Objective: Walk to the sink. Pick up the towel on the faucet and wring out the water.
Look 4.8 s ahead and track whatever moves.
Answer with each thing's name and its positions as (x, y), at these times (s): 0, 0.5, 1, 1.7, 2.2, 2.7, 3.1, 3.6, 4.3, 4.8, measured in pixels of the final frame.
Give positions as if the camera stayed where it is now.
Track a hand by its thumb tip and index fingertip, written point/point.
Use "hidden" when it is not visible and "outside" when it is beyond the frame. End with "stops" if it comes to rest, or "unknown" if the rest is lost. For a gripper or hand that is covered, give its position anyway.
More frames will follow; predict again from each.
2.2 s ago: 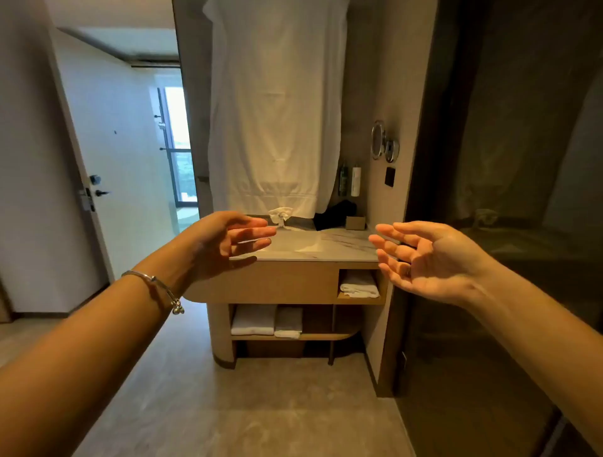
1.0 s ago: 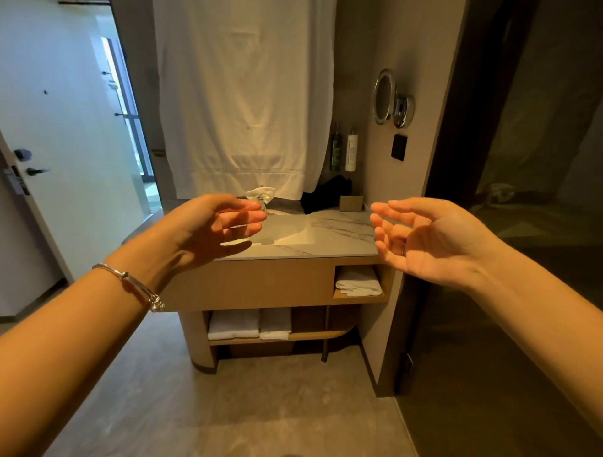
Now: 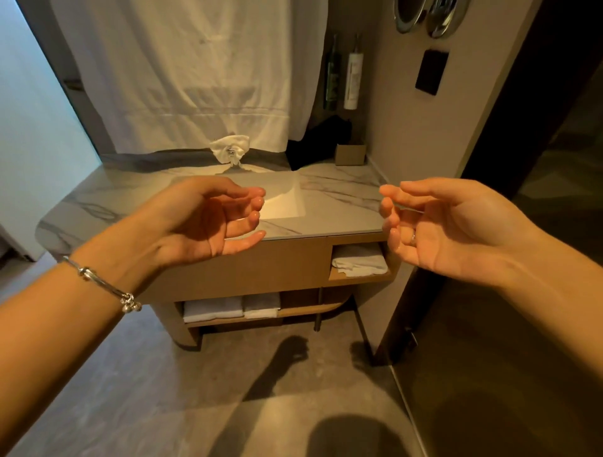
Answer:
small white towel: (230, 147) (230, 147) (230, 147) (230, 147) (230, 147) (230, 147) (230, 146) (229, 144) (250, 133) (256, 133)
left hand: (253, 197)/(273, 196) (233, 154)/(245, 151) (240, 125)/(250, 124) (229, 98)/(236, 101) (221, 115)/(226, 113) (205, 142)/(209, 139) (215, 142)/(221, 143) (218, 138)/(226, 140) (242, 143)/(243, 132) (250, 136)/(252, 123)
right hand: (398, 187)/(374, 186) (324, 144)/(313, 146) (301, 117)/(292, 123) (274, 96)/(269, 102) (263, 106)/(259, 109) (249, 133)/(247, 133) (241, 135)/(238, 143) (240, 140)/(239, 140) (255, 112)/(246, 127) (252, 106)/(234, 131)

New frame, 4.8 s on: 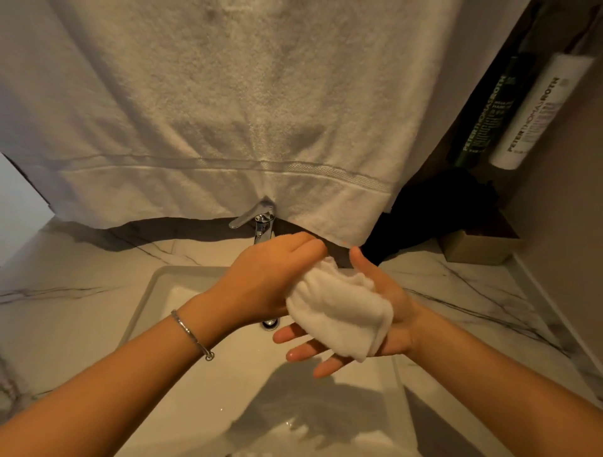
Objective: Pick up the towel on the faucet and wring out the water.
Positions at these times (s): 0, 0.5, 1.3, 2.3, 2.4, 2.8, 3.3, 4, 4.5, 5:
small white towel: (337, 309) (316, 314) (338, 322) (311, 315) (318, 313) (309, 313) (309, 313) (331, 316) (313, 314) (310, 309)
left hand: (317, 291)/(324, 260) (296, 330)/(311, 301) (318, 298)/(322, 274) (299, 310)/(304, 297) (304, 303)/(302, 288) (305, 272)/(300, 271) (292, 319)/(300, 303) (315, 287)/(308, 275) (296, 313)/(305, 306) (309, 331)/(313, 323)
right hand: (343, 255)/(278, 316) (314, 352)/(313, 342) (319, 266)/(298, 303) (306, 336)/(304, 317) (303, 318)/(300, 308) unknown

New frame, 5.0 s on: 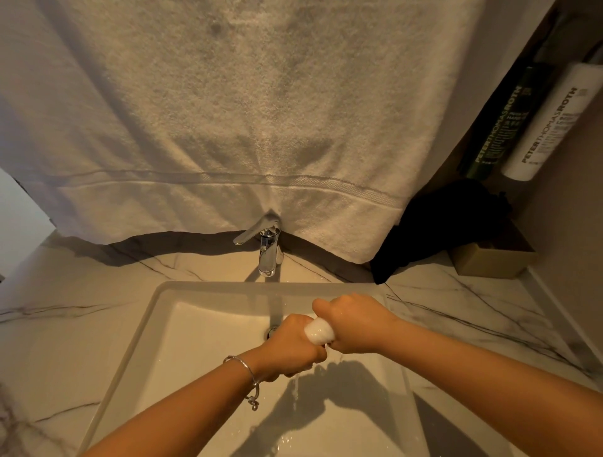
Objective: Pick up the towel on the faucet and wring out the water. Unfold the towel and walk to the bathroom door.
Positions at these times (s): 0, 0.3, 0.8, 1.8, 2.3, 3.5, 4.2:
small white towel: (318, 331) (318, 333) (322, 337) (328, 353) (330, 328) (351, 320) (370, 306)
left hand: (318, 355)/(323, 347) (319, 359)/(320, 349) (323, 362)/(324, 354) (312, 373)/(319, 367) (315, 336)/(324, 298) (349, 315)/(327, 315) (300, 292)/(299, 294)
right hand: (324, 333)/(320, 311) (323, 338)/(318, 311) (328, 343)/(322, 317) (332, 375)/(325, 342) (340, 319)/(331, 334) (370, 270)/(362, 272) (424, 216)/(408, 207)

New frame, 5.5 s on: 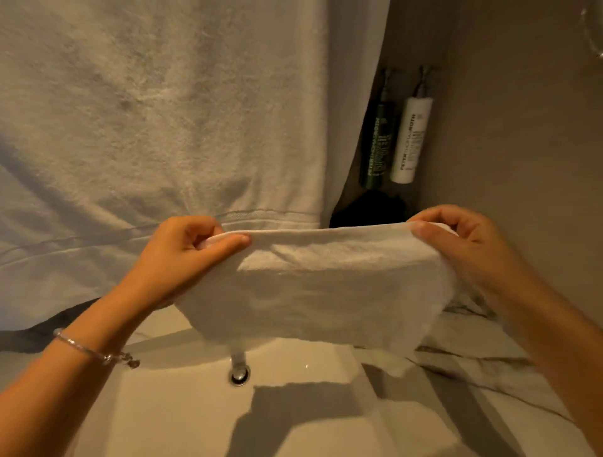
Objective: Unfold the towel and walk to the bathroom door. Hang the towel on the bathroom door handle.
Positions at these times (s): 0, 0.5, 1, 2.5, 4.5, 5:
small white towel: (320, 285) outside hidden hidden hidden hidden
left hand: (250, 235)/(215, 261) (557, 352)/(527, 372) unknown

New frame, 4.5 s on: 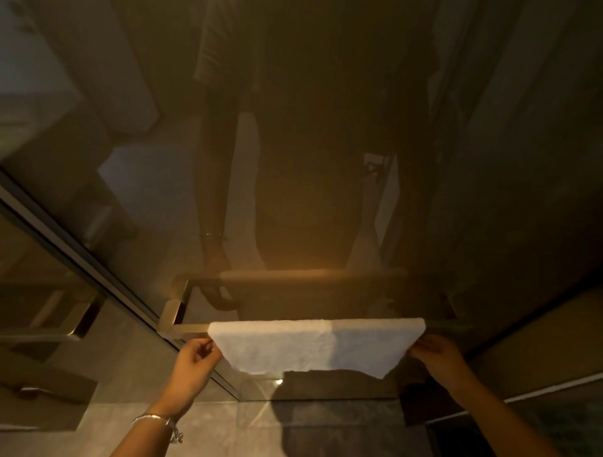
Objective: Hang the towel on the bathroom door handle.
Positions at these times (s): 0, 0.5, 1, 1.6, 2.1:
left hand: (229, 345)/(232, 345) (224, 371)/(228, 368) (233, 374)/(238, 356) (241, 361)/(249, 363) (235, 379)/(238, 392)

